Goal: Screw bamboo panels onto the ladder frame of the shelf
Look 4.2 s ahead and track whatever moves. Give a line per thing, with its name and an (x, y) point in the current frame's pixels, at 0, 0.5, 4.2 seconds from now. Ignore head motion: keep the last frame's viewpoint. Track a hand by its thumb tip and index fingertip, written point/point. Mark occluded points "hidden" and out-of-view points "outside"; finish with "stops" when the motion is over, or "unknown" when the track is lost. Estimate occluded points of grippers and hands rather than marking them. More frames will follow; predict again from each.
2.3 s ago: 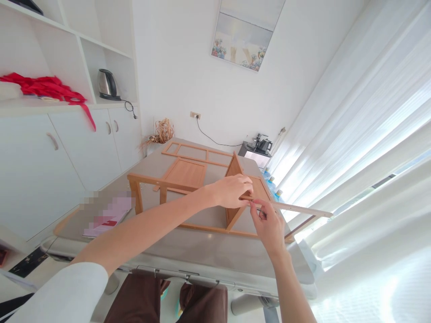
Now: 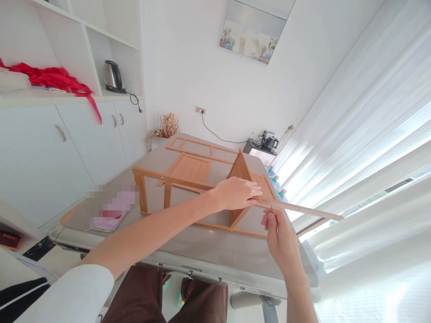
small metal hex key: (271, 210) (262, 206) (262, 206)
right hand: (271, 216)/(264, 215) (268, 217)/(260, 215) (261, 215)/(256, 216)

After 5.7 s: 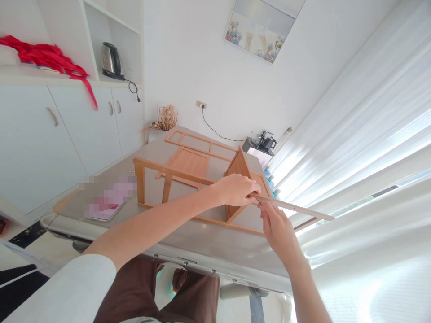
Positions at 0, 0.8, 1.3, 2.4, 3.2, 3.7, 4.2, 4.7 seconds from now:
right hand: (263, 211)/(257, 212) (264, 214)/(261, 213) (268, 215)/(264, 208) (266, 212)/(260, 205) (260, 212)/(257, 205) (265, 213)/(259, 203) (264, 211)/(258, 206) (255, 208)/(251, 206)

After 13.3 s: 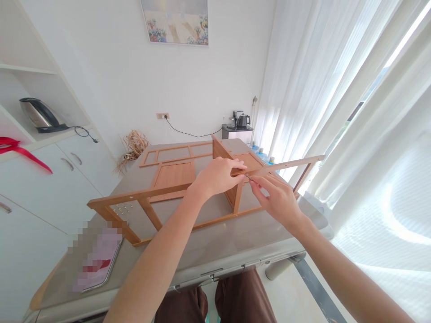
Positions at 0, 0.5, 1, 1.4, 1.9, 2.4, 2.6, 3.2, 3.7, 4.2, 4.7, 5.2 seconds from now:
right hand: (254, 185)/(250, 183) (254, 184)/(250, 183) (255, 183)/(252, 186) (247, 182)/(244, 188) (246, 183)/(244, 189) (254, 185)/(250, 184) (254, 185)/(250, 184) (258, 183)/(251, 182) (257, 185)/(249, 182) (263, 184)/(251, 180) (268, 183)/(251, 179) (248, 184)/(244, 187)

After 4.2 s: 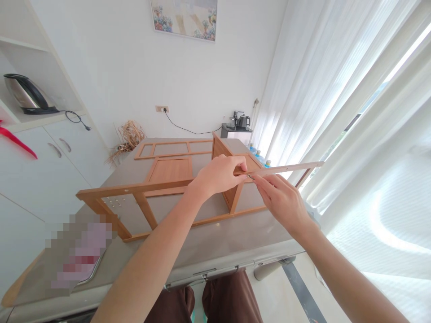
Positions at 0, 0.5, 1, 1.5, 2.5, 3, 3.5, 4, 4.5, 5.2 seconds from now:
right hand: (265, 185)/(253, 180) (270, 185)/(253, 180) (250, 185)/(245, 187) (254, 187)/(248, 187) (257, 186)/(249, 182) (258, 186)/(250, 183) (261, 185)/(252, 183) (267, 182)/(254, 180) (262, 183)/(252, 180) (258, 186)/(250, 183)

